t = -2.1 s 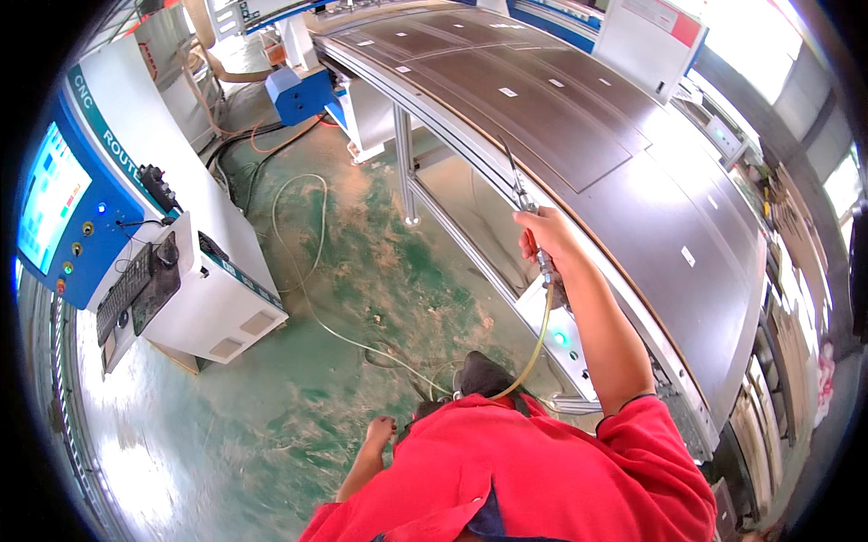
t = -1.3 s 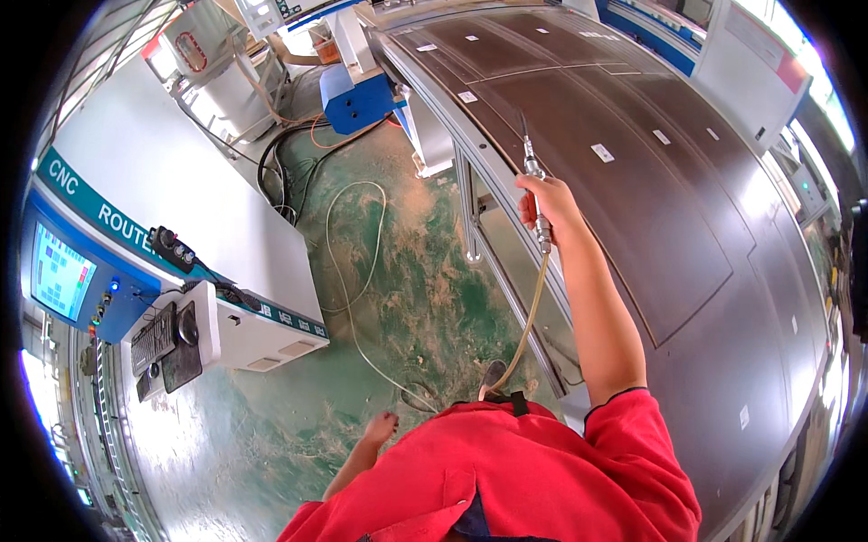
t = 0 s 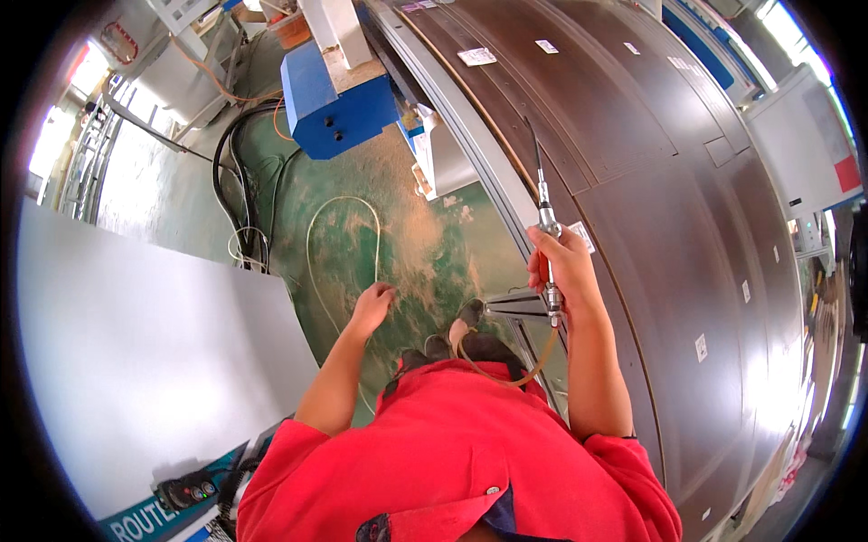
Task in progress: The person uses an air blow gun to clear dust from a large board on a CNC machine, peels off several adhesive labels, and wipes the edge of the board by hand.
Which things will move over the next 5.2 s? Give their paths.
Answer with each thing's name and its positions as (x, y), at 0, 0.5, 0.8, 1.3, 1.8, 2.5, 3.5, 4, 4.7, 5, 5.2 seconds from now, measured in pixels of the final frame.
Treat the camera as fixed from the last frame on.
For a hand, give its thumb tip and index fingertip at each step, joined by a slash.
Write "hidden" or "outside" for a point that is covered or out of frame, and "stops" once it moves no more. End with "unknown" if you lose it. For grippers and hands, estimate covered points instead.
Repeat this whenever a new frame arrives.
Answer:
metal air blow gun with red trigger and hose: (549, 233) (547, 195) (535, 179) (503, 164) (510, 169) (504, 163) (494, 155) (490, 152) (495, 139) stops
left hand: (390, 292)/(390, 291) (428, 155)/(427, 153) (454, 80)/(450, 68) (464, 79)/(468, 65) (469, 80)/(470, 66) (481, 58)/(479, 61) (470, 79)/(468, 72) stops
right hand: (533, 229)/(533, 241) (533, 203)/(534, 210) (518, 184)/(523, 193) (483, 167)/(496, 175) (491, 172)/(501, 176) (482, 162)/(499, 168) (473, 154)/(490, 162) (468, 151)/(486, 159) (474, 138)/(490, 144) stops

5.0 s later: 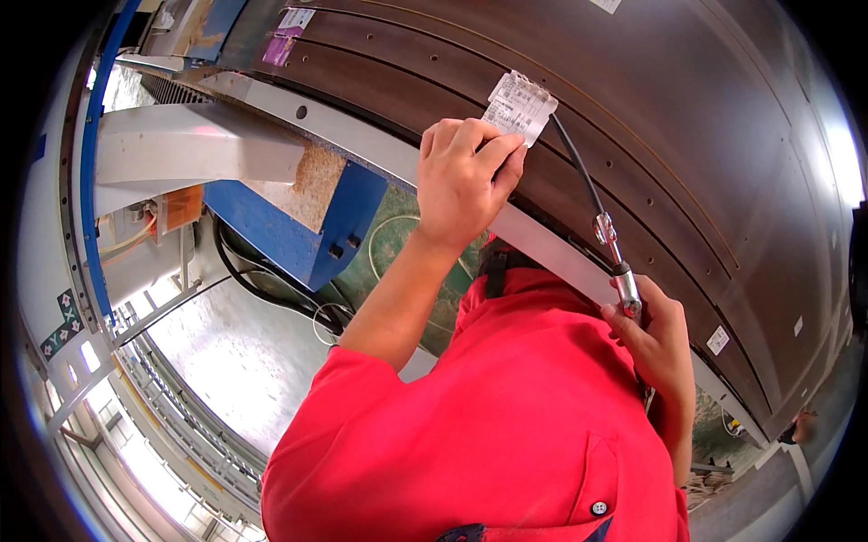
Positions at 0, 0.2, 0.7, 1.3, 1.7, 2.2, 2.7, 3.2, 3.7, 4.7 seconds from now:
metal air blow gun with red trigger and hose: (625, 287) (620, 284) (617, 284) (617, 284) (618, 283) (618, 282) (626, 282) (632, 275) (626, 268) (639, 108)
left hand: (519, 150)/(519, 142) (518, 146)/(516, 143) (512, 140)/(507, 139) (512, 139)/(505, 138) (512, 138)/(504, 138) (508, 134)/(502, 134) (527, 146)/(517, 140) (517, 130)/(508, 131) (523, 137)/(512, 136) (493, 111)/(483, 107)
right hand: (606, 310)/(620, 298) (603, 304)/(617, 299) (599, 301)/(604, 297) (602, 299)/(602, 300) (602, 297)/(606, 307) (603, 298)/(612, 312) (610, 298)/(615, 312) (623, 298)/(641, 305) (625, 292)/(640, 291) (625, 130)/(656, 125)

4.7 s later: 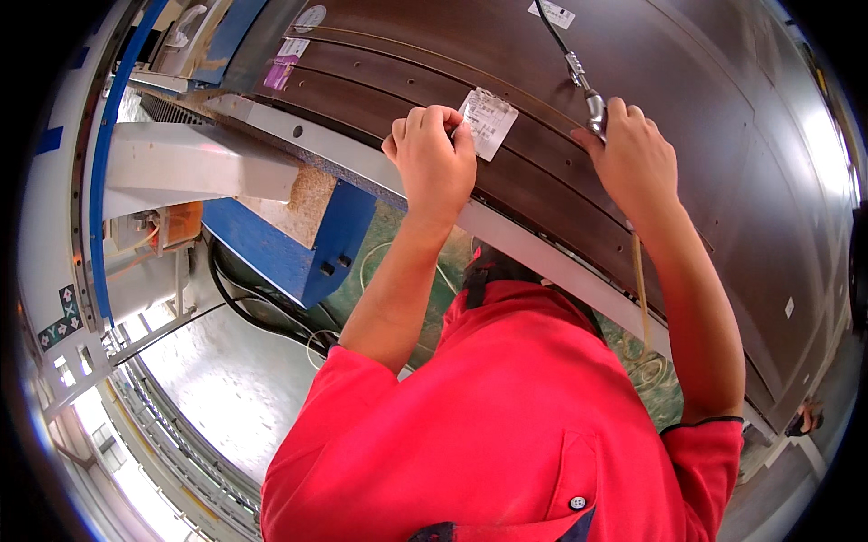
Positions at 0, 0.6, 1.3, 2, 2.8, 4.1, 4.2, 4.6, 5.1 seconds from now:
metal air blow gun with red trigger and hose: (595, 111) (577, 118) stops
white printed label with a ragged edge: (486, 122) (485, 119) (484, 119) (486, 115) (486, 109) (397, 40) (405, 60) (499, 163) (548, 199)
left hand: (464, 127)/(456, 123) (475, 137)/(463, 116) (492, 159)/(482, 138) (472, 112)/(459, 128) (472, 92)/(458, 107) (347, 28)/(354, 44) (353, 44)/(360, 58) (452, 166)/(448, 161) (507, 224)/(493, 200)
right hand: (584, 132)/(613, 125) (524, 151)/(511, 125) (521, 146)/(516, 125) (517, 141)/(515, 123) (516, 133)/(516, 117) (507, 150)/(504, 126) (507, 150)/(504, 125) (530, 165)/(521, 160) (565, 208)/(573, 163)

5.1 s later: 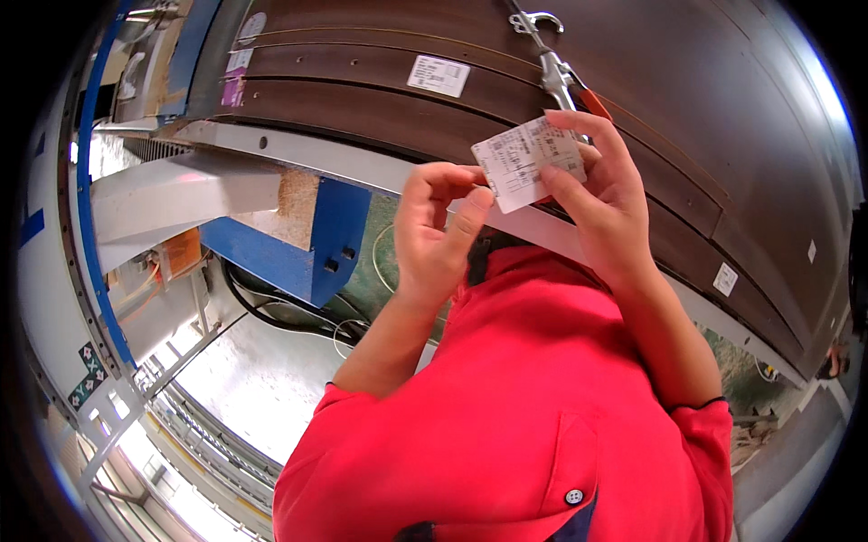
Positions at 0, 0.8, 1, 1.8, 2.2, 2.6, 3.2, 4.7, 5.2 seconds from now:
white printed label with a ragged edge: (529, 163) (568, 198) (577, 197) (595, 200) (603, 198) (615, 191) (633, 198) (633, 263) (656, 239)
left hand: (488, 197)/(468, 174) (543, 228)/(509, 175) (542, 215)/(510, 176) (560, 230)/(562, 214) (569, 236)/(571, 215) (587, 239)/(581, 211) (599, 250)/(591, 219) (611, 273)/(613, 253) (620, 275)/(618, 253)
right hand: (550, 170)/(551, 118) (597, 190)/(592, 133) (594, 198)/(586, 141) (598, 213)/(602, 167) (606, 206)/(612, 164) (614, 206)/(627, 157) (623, 214)/(656, 167) (634, 290)/(657, 291) (673, 251)/(672, 238)

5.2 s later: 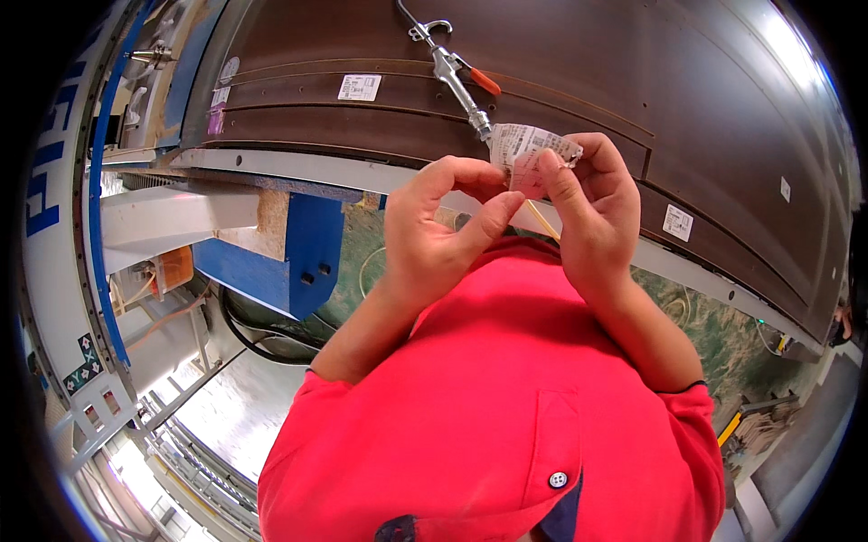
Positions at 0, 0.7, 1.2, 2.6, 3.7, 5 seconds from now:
white printed label with a ragged edge: (532, 156) (536, 162) (539, 154) (553, 159) (562, 160) (589, 180)
left hand: (508, 199)/(501, 179) (493, 196)/(495, 191) (510, 199)/(501, 187) (495, 192)/(504, 185) (520, 202)/(524, 180) (515, 205)/(529, 198)
right hand: (548, 159)/(550, 151) (552, 158)/(556, 156) (547, 162)/(557, 140) (540, 186)/(561, 126) (561, 192)/(567, 118) (557, 211)/(599, 120)

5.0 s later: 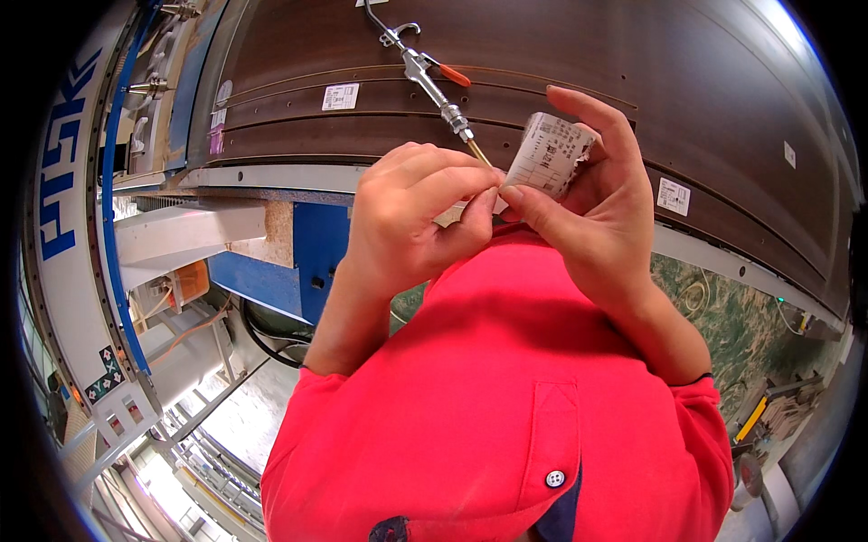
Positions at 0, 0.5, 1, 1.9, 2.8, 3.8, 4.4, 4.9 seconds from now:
white printed label with a ragged edge: (548, 156) (531, 147) (533, 142) (528, 147) (536, 163) (574, 159) (583, 162) (587, 164)
thin translucent label film: hidden hidden hidden (490, 166) (469, 166) (321, 137) (368, 142) hidden
left hand: (480, 191)/(488, 182) (474, 183)/(475, 173) (490, 174)/(488, 173) (466, 155)/(456, 158) (440, 151)/(431, 157) (329, 144)/(322, 156) (364, 122)/(358, 137) (374, 124)/(367, 137)
right hand: (516, 191)/(550, 93) (519, 192)/(541, 100) (527, 179)/(542, 102) (532, 185)/(529, 108) (553, 192)/(537, 115) (587, 185)/(576, 130) (595, 186)/(588, 134) (599, 187)/(592, 135)

